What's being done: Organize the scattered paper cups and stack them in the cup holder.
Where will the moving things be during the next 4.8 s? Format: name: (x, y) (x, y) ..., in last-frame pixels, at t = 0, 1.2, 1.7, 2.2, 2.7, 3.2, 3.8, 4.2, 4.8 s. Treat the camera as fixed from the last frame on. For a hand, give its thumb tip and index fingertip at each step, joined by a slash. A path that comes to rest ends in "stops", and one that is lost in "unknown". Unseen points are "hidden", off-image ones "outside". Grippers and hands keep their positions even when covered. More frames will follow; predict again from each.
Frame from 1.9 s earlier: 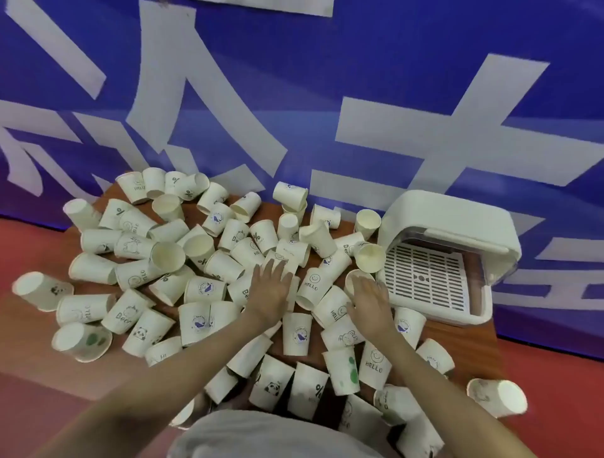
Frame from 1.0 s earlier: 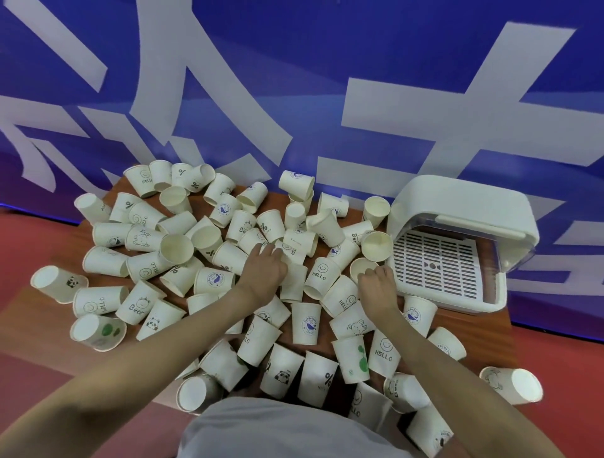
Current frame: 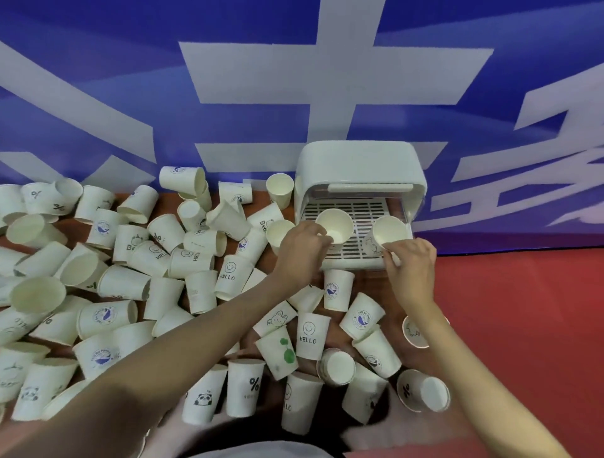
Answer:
white paper cup: (334, 229) (345, 235) (345, 245) stops
paper cup with blue whale logo: (338, 289) (338, 289) (338, 289) (347, 291) (360, 234) (346, 224) (347, 240) stops
paper cup with blue whale logo: (361, 316) (361, 316) (361, 316) (373, 305) (403, 237) (383, 224) (376, 234) stops
paper cup with black print: (377, 351) (377, 351) (377, 351) (377, 351) (377, 351) (377, 351) (377, 351) (377, 350) (357, 299)
paper cup with rabbit drawing: (421, 330) (421, 330) (421, 330) (421, 330) (421, 330) (421, 330) (421, 330) (423, 328) (397, 299)
left hand: (321, 252)/(324, 250) (328, 254)/(330, 244) (330, 294)/(339, 274) (335, 286)/(337, 272) (350, 250)/(348, 247) (328, 248)/(332, 243) (342, 268)/(341, 261) (373, 335)/(367, 323) (361, 305)/(362, 297)
right hand: (386, 253)/(386, 250) (376, 254)/(379, 242) (374, 306)/(375, 293) (378, 299)/(373, 287) (404, 252)/(402, 244) (384, 240)/(380, 235) (392, 260)/(392, 246) (410, 323)/(422, 302) (395, 310)/(408, 284)

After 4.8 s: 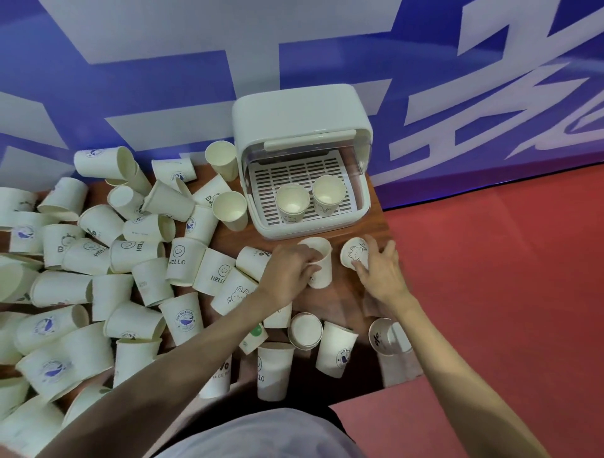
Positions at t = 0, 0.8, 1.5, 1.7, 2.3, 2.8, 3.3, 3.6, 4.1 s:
paper cup with black print: (316, 262) (286, 183) (293, 194) (293, 195) (292, 201) stops
paper cup with rabbit drawing: (357, 254) (355, 183) (332, 183) (329, 184) (329, 190) stops
paper cup with blue whale logo: (336, 349) (336, 349) (336, 349) (336, 349) (336, 349) (336, 349) (351, 341) (326, 311) (284, 268)
paper cup with percent sign: (390, 337) (390, 337) (390, 337) (390, 337) (390, 337) (381, 337) (389, 308) (372, 310) (357, 277)
left hand: (318, 266)/(318, 259) (281, 203)/(287, 197) (275, 232)/(289, 215) (283, 223)/(291, 205) (322, 345)/(318, 315) (329, 345)/(332, 314) (342, 341)/(355, 332) (315, 317)/(324, 308) (274, 278)/(280, 269)
right hand: (355, 265)/(366, 238) (354, 200)/(359, 203) (331, 201)/(332, 202) (326, 205)/(333, 190) (365, 320)/(378, 286) (365, 343)/(370, 308) (383, 321)/(406, 304) (365, 326)/(393, 300) (353, 289)/(367, 284)

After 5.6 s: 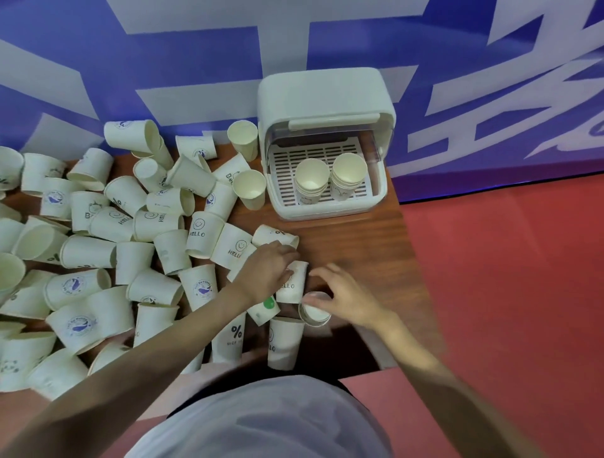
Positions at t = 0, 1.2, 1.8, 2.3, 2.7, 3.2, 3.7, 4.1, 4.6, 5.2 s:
HELLO smiley paper cup: (292, 281) (312, 252) (313, 153) (316, 166) (313, 174) stops
paper cup with black drawing: (315, 309) (348, 283) (378, 149) (353, 163) (349, 169) stops
paper cup with green dots: (262, 308) (262, 308) (262, 308) (262, 308) (262, 308) (262, 308) (262, 307) (271, 311) (293, 279) (314, 153)
HELLO smiley paper cup: (285, 343) (285, 343) (285, 343) (285, 343) (285, 343) (286, 341) (298, 346) (327, 324) (356, 258) (376, 149)
left hand: (288, 272)/(295, 257) (302, 259)/(308, 252) (301, 170)/(307, 167) (301, 186)/(308, 178) (279, 219)/(284, 206) (246, 280)/(245, 276) (244, 297)/(245, 288) (254, 304)/(258, 294) (277, 270)/(279, 263) (316, 173)/(315, 173)
right hand: (302, 300)/(310, 275) (345, 283)/(349, 261) (381, 169)/(382, 171) (357, 180)/(357, 177) (343, 212)/(345, 198) (290, 325)/(291, 314) (296, 330)/(291, 331) (333, 306)/(329, 306) (370, 253)/(365, 250) (379, 164)/(377, 162)

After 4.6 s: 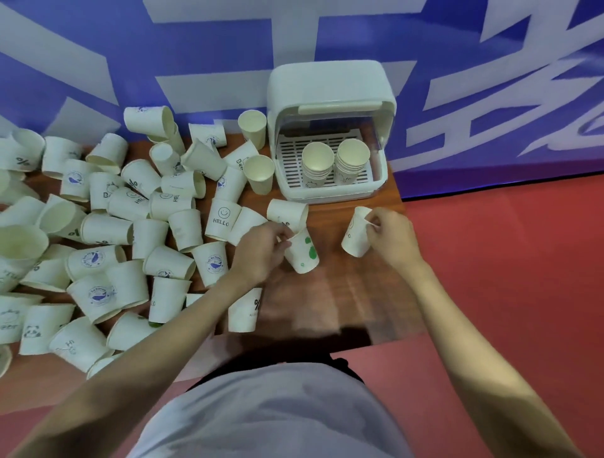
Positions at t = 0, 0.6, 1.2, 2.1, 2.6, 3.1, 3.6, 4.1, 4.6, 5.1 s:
paper cup with green dots: (301, 250) (321, 135) (319, 157) (319, 157) (319, 157) (319, 157) hidden hidden hidden hidden
HELLO smiley paper cup: (360, 231) (380, 129) (360, 144) (352, 150) (352, 150) (352, 150) hidden hidden hidden hidden
paper cup with percent sign: (244, 310) (244, 310) (244, 310) (246, 309) (270, 282) (316, 126) (321, 133) (320, 155) stops
white paper cup with black marking: (287, 213) (287, 213) (287, 213) (288, 213) (316, 199) (374, 139) (359, 140) (354, 149) (349, 146) (349, 146)
HELLO smiley paper cup: (246, 226) (246, 226) (246, 226) (246, 226) (246, 226) (246, 226) (246, 226) (246, 226) (246, 226) (260, 238)
paper cup with rabbit drawing: (265, 244) (265, 244) (265, 244) (265, 244) (265, 244) (265, 244) (265, 244) (265, 244) (265, 244) (274, 258)
left hand: (287, 240)/(289, 235) (324, 151)/(323, 152) (301, 182)/(303, 173) (237, 288)/(244, 282) (261, 271)/(266, 265) (312, 145)/(313, 145) (318, 149)/(319, 149) (303, 174)/(318, 165) (250, 206)/(259, 193) (253, 226)/(266, 218)
right hand: (373, 226)/(368, 224) (381, 145)/(379, 143) (358, 164)/(354, 153) (298, 221)/(300, 221) (330, 211)/(332, 211) (387, 159)/(387, 155) (372, 167)/(361, 157) (366, 174)/(358, 169) (299, 223)/(299, 217) (292, 252)/(290, 249)

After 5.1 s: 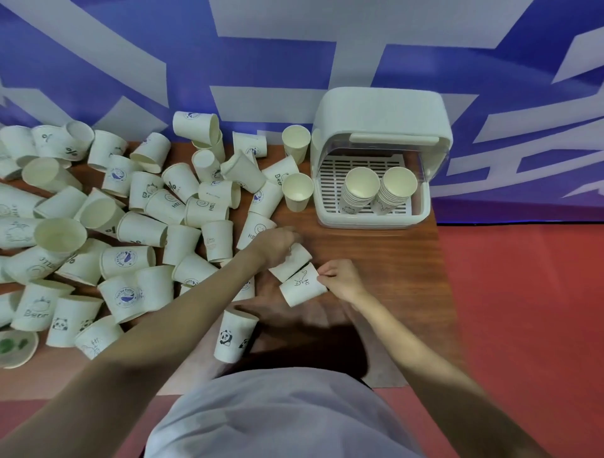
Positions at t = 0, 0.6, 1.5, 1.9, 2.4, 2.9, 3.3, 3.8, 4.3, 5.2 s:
HELLO smiley paper cup: (291, 262) (359, 166) (365, 180) (363, 182) (363, 182) (363, 182) (363, 182) (363, 182) hidden hidden
paper cup with rabbit drawing: (303, 284) (425, 171) (403, 178) (400, 182) (400, 182) (400, 182) (400, 182) (400, 182) hidden hidden
paper cup with blue whale logo: (243, 288) (243, 288) (243, 288) (243, 288) (243, 288) (240, 281) (279, 274) (368, 157) (364, 181) (363, 182)
paper cup with panda print: (235, 335) (235, 335) (235, 335) (235, 335) (234, 335) (271, 322) (343, 251) (422, 166) (402, 178) (401, 179)
left hand: (285, 248)/(299, 240) (350, 188)/(351, 186) (354, 193)/(356, 189) (269, 237)/(273, 233) (220, 282)/(222, 270) (233, 276)/(235, 258) (272, 269)/(274, 263) (358, 174)/(358, 176) (337, 202)/(354, 194) (260, 224)/(262, 212)
right hand: (321, 279)/(319, 275) (438, 186)/(439, 183) (403, 198)/(405, 190) (335, 244)/(334, 233) (245, 322)/(245, 311) (282, 309)/(276, 309) (362, 252)/(358, 247) (430, 183)/(429, 182) (408, 196)/(402, 192) (312, 216)/(301, 193)

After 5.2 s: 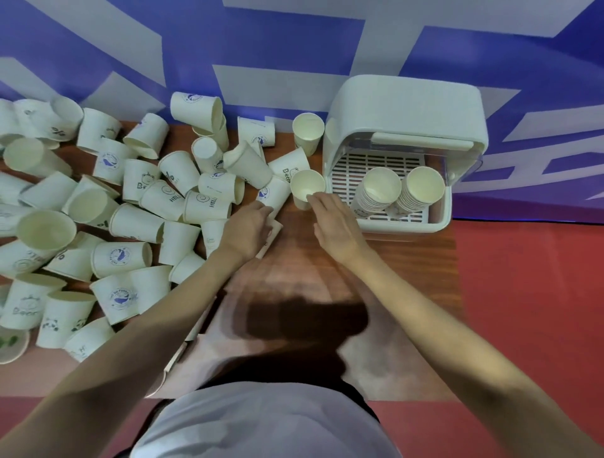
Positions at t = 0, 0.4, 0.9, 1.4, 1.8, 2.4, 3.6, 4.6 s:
HELLO smiley paper cup: (267, 236) (258, 256) (266, 245) (391, 159) (391, 177) (383, 184) stops
white paper cup with cream interior: (307, 189) (306, 189) (317, 217) (475, 165) (440, 178) (425, 187) stops
white paper cup: (247, 165) (247, 165) (247, 165) (247, 165) (247, 165) (247, 165) (236, 164) (386, 165)
paper cup with blue whale logo: (273, 195) (273, 195) (273, 195) (273, 195) (273, 195) (273, 195) (267, 204) (454, 173)
left hand: (264, 227)/(267, 213) (251, 246)/(262, 236) (260, 241)/(263, 237) (382, 180)/(381, 181) (379, 194)/(381, 193) (373, 200)/(376, 190) (222, 172)/(222, 169) (367, 192)/(381, 180)
right hand: (322, 222)/(310, 196) (320, 207)/(312, 202) (331, 232)/(329, 227) (483, 189)/(481, 185) (444, 202)/(440, 195) (422, 209)/(423, 193) (284, 201)/(280, 195) (463, 197)/(457, 187)

